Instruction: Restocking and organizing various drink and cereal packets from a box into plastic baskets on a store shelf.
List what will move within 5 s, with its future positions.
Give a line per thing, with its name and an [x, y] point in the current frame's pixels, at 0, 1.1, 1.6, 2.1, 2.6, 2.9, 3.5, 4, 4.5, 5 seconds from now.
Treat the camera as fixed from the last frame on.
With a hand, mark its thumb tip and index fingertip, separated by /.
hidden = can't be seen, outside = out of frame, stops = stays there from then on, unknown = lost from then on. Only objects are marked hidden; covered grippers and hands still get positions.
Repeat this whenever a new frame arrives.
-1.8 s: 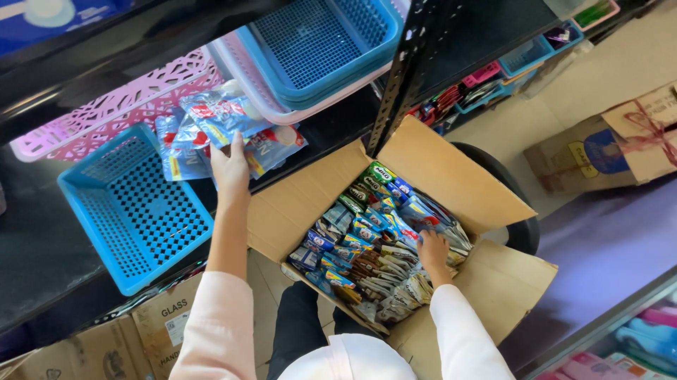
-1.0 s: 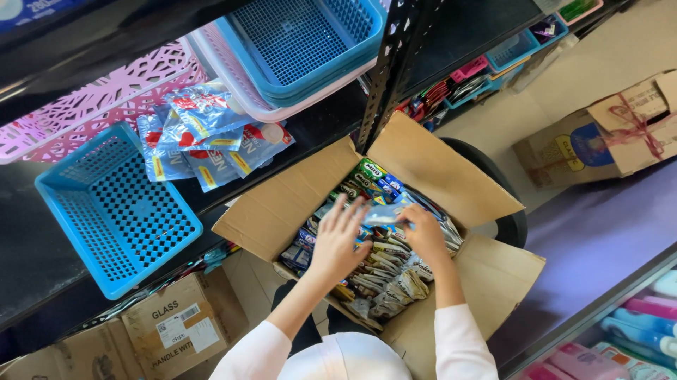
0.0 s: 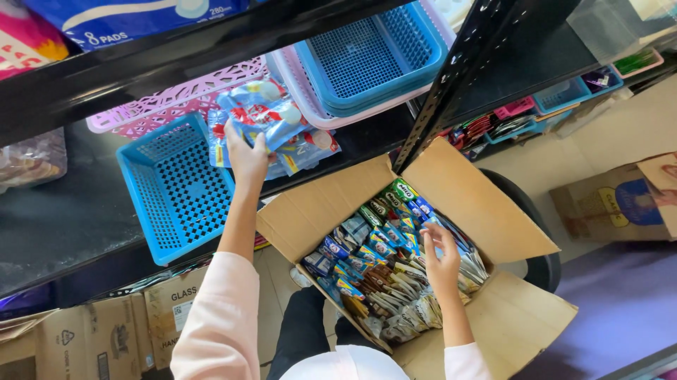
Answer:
light blue Nescafe packet: [261, 113] [275, 120] [275, 120] [275, 120] hidden hidden hidden hidden hidden hidden
light blue Nescafe packet: hidden [437, 239] [435, 235] [378, 248] [242, 113] [255, 110] [253, 105] [267, 103] stops
light blue Nescafe packet: hidden hidden hidden hidden hidden hidden hidden hidden [443, 231] [424, 225]
left hand: [262, 135]/[234, 118] [362, 275]/[371, 256] [362, 279]/[372, 262] [369, 244]/[364, 230] [239, 122]/[210, 135] [266, 110]/[238, 115] [291, 108]/[279, 85] [318, 138]/[315, 114] [369, 271]/[379, 259] [380, 262]/[392, 246]
right hand: [427, 234]/[426, 225] [433, 255]/[448, 235] [441, 243]/[444, 234] [396, 234]/[398, 218] [410, 228]/[413, 216] [409, 229]/[411, 218] [415, 228]/[415, 219] [447, 241]/[450, 235] [441, 245]/[451, 229] [437, 235]/[434, 230]

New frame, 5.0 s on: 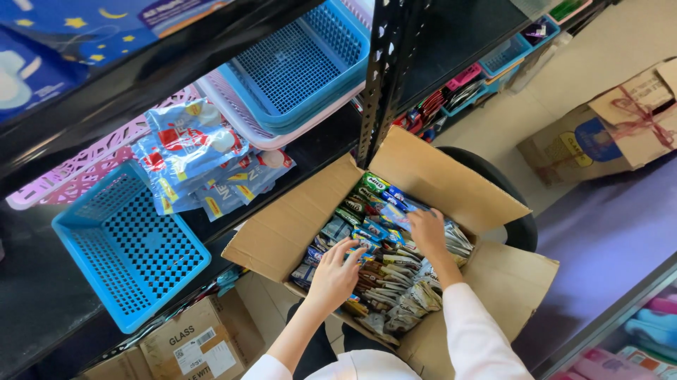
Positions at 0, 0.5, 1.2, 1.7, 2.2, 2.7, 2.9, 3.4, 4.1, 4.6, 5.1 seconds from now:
blue plastic basket: [131, 245] [131, 245] [131, 245] [131, 245] [131, 245] [131, 245] [131, 245] [131, 245] [131, 245] [51, 325] outside
light blue Nescafe packet: [398, 214] [337, 234] [192, 157] stops
light blue Nescafe packet: hidden hidden hidden [419, 211] [422, 210] [376, 257] [354, 280] [259, 317] outside outside [24, 305]
light blue Nescafe packet: hidden hidden hidden hidden hidden hidden hidden hidden [59, 255] [126, 219] [112, 216]
left hand: [357, 267]/[364, 249] [321, 246]/[320, 234] [206, 157]/[145, 149] [342, 282]/[345, 271] [337, 285]/[341, 275] [379, 270]/[367, 229] [358, 283]/[358, 268] [264, 311]/[264, 297] [46, 256]/[36, 239] [101, 223]/[97, 221] [88, 226]/[82, 215]
right hand: [412, 222]/[408, 217] [374, 232]/[373, 219] [402, 222]/[401, 211] [423, 224]/[434, 205] [438, 212]/[437, 214] [404, 244]/[396, 233] [367, 250]/[362, 240] [290, 303]/[296, 266] [153, 340]/[146, 328] [154, 352]/[145, 343] [110, 260]/[110, 242]

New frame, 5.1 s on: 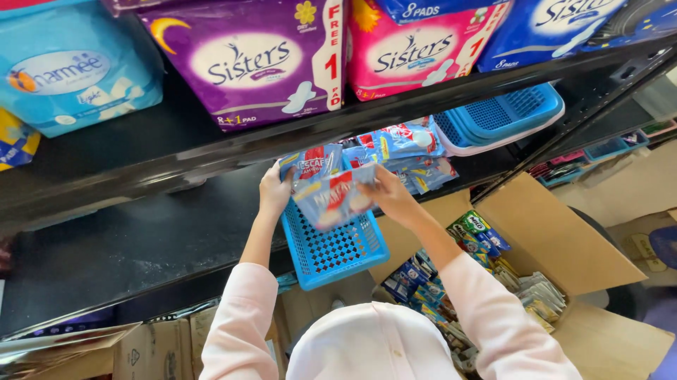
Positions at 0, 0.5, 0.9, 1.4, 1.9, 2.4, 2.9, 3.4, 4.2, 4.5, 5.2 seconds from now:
light blue Nescafe packet: [404, 141] [404, 141] [404, 141] [404, 141] [419, 134] [380, 144] [368, 179] [260, 195] [320, 186] [318, 178] [311, 176]
light blue Nescafe packet: [336, 196] [304, 170] [304, 166] [311, 164] [311, 164] [311, 164] [311, 164] hidden hidden hidden hidden
light blue Nescafe packet: hidden hidden hidden hidden hidden hidden hidden [337, 175] [311, 163] [313, 155] hidden
left hand: [294, 167]/[286, 159] [307, 191]/[273, 159] [296, 185]/[271, 155] [286, 178]/[257, 158] [317, 178]/[305, 155] [384, 196]/[363, 156] [364, 194]/[353, 177] [251, 197]/[251, 193] [316, 190]/[309, 177] [309, 193]/[287, 181] [305, 198]/[269, 161]
right hand: [356, 190]/[353, 178] [322, 187]/[328, 146] [328, 182]/[338, 143] [368, 154]/[373, 148] [386, 144]/[396, 136] [403, 117]/[401, 114] [394, 158]/[410, 137] [359, 171]/[355, 173] [344, 188]/[349, 162] [341, 189]/[352, 171] [344, 193]/[354, 164]

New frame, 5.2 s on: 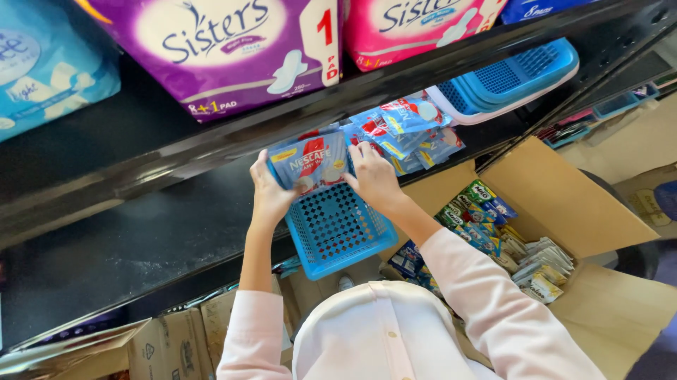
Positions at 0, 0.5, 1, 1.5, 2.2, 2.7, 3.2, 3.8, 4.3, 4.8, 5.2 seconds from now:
light blue Nescafe packet: [400, 121] [416, 120] [418, 124] [391, 158] [407, 157] [404, 162] [397, 160] [319, 181] [321, 178] stops
light blue Nescafe packet: hidden hidden hidden [361, 146] [322, 172] [322, 175] [315, 168] [313, 158] stops
left hand: [305, 186]/[263, 150] [304, 173]/[293, 155] [393, 194]/[370, 147] [384, 184]/[380, 167] [312, 183]/[311, 178] [306, 194]/[297, 180] [303, 188]/[286, 176] [313, 195]/[252, 165] [302, 203]/[272, 167] [284, 198]/[259, 179] [303, 199]/[290, 185]
right hand: [345, 178]/[355, 147] [417, 146]/[409, 116] [428, 103]/[431, 104] [389, 182]/[388, 162] [426, 162]/[425, 148] [426, 165]/[428, 148] [421, 164]/[422, 149] [340, 182]/[349, 154] [350, 191]/[363, 156] [405, 144]/[412, 114] [418, 120]/[418, 114]

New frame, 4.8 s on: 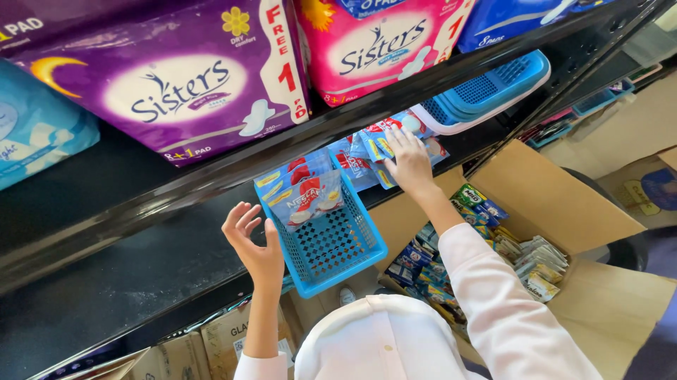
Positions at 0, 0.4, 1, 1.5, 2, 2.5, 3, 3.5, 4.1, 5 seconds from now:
light blue Nescafe packet: hidden hidden [394, 134] [394, 134] [394, 134] [394, 134] [394, 134] [394, 134] [391, 136] [377, 193]
light blue Nescafe packet: [389, 137] [393, 134] [360, 189] [321, 221] [200, 246] [323, 206] [310, 211] stops
light blue Nescafe packet: hidden hidden hidden [314, 196] [307, 211] [297, 198] hidden hidden hidden hidden
left hand: [269, 221]/[242, 204] [288, 220]/[274, 207] [387, 234]/[348, 186] [332, 233]/[322, 219] [201, 260]/[196, 247] [306, 222]/[295, 211] [295, 226]/[281, 215] [294, 235]/[255, 204] [282, 225]/[254, 203] [403, 229]/[362, 182]
right hand: [386, 158]/[390, 128] [395, 134]/[396, 128] [353, 192]/[362, 190] [356, 220]/[361, 195] [330, 204]/[328, 193] [348, 197]/[342, 182] [352, 193]/[340, 197] [337, 220]/[344, 176] [392, 168]/[403, 128] [378, 180]/[389, 186]

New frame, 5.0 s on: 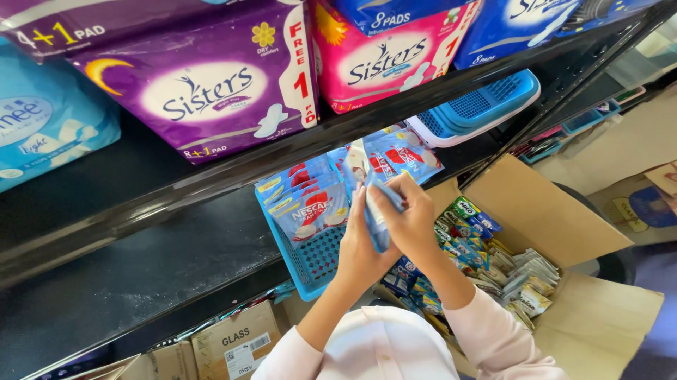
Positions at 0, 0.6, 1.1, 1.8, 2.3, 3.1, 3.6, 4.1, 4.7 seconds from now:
light blue Nescafe packet: [376, 201] [338, 223] [254, 245] [325, 225] [318, 228] [321, 231] [321, 231] hidden hidden
light blue Nescafe packet: [410, 158] [410, 158] [410, 158] [410, 158] [410, 158] [411, 160] [387, 185] [332, 199] [237, 256]
light blue Nescafe packet: [381, 164] [381, 164] [381, 164] [381, 164] [381, 164] [381, 164] [389, 195] [358, 227] [320, 236]
left hand: [400, 236]/[360, 190] [327, 235]/[326, 228] [238, 260]/[229, 246] [308, 247]/[298, 231] [305, 252]/[266, 220] [308, 251]/[283, 237] [407, 238]/[374, 192] [348, 233]/[338, 216] [252, 266]/[255, 253]
right hand: [376, 188]/[387, 194] [376, 215]/[380, 199] [339, 210]/[347, 207] [346, 228]/[353, 198] [346, 234]/[353, 193] [403, 189]/[400, 166] [399, 186]/[406, 191] [388, 223]/[405, 185] [343, 235]/[347, 225]

